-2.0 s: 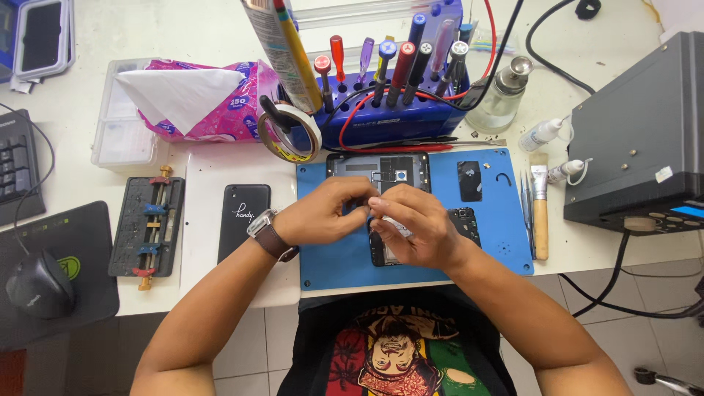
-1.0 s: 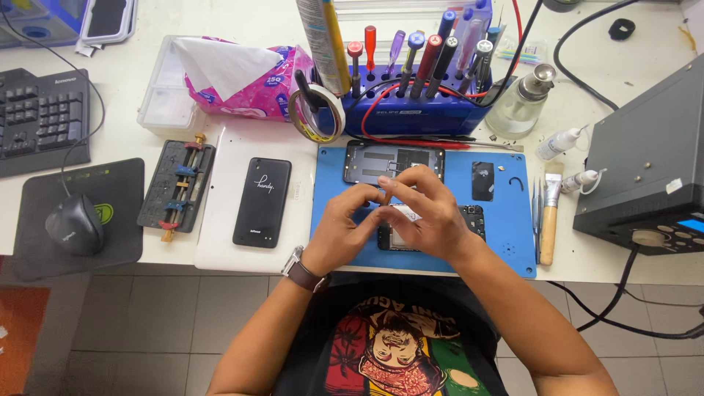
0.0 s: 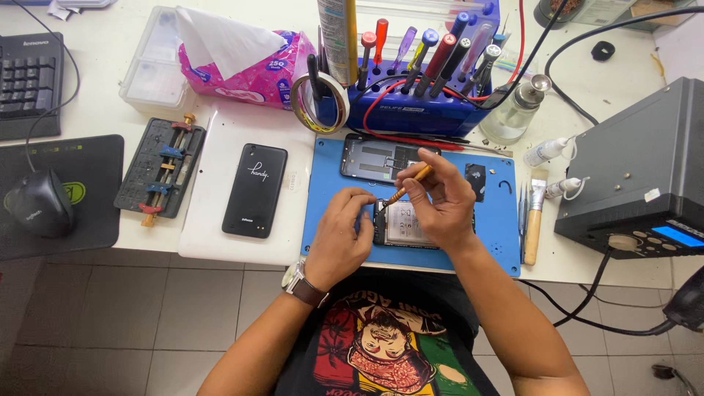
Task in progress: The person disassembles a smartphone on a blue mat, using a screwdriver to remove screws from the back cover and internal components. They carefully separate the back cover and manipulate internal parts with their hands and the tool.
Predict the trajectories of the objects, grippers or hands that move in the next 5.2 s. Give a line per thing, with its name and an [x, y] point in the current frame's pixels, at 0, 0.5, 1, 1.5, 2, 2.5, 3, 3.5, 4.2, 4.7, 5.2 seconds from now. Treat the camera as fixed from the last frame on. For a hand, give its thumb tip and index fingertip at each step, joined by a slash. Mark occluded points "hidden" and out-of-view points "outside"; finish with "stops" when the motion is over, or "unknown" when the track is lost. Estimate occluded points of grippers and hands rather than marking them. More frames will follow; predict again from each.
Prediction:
orange precision screwdriver: [408, 185] [411, 187] [405, 191] [409, 193] [416, 190] [407, 201] [400, 203] [388, 206] [393, 203] hidden hidden
left hand: [365, 213]/[378, 200] [378, 214]/[376, 214] [380, 211]/[374, 214] [378, 214]/[375, 204] [393, 245]/[385, 190] [398, 245]/[384, 193] [397, 246]/[385, 196] [398, 246]/[387, 197] [397, 245]/[385, 188] [395, 242]/[391, 195] [392, 240]/[389, 196]
right hand: [406, 185]/[419, 151] [416, 181]/[432, 150] [407, 185]/[418, 157] [411, 189]/[421, 160] [418, 181]/[427, 153] [405, 196]/[409, 171] [388, 207]/[392, 180] [385, 211]/[379, 194] [398, 212]/[385, 190] [394, 219]/[390, 201] [394, 227]/[380, 206]

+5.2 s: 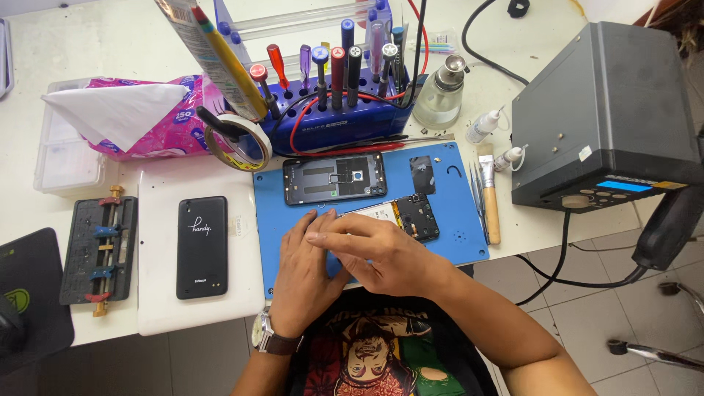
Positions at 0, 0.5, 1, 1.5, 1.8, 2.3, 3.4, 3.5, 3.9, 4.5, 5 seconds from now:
left hand: [348, 257]/[334, 215] [347, 258]/[337, 214] [349, 254]/[331, 213] [350, 255]/[326, 207] [353, 252]/[326, 205] [355, 251]/[325, 202] [354, 249]/[328, 205] [355, 249]/[329, 205] [349, 248]/[330, 206] stops
right hand: [334, 253]/[309, 240] [331, 257]/[312, 231] [328, 245]/[306, 231] [329, 234]/[308, 224] [327, 229]/[302, 222] [334, 224]/[312, 207] [332, 223]/[311, 202] [332, 225]/[309, 204] [335, 226]/[315, 207] stops

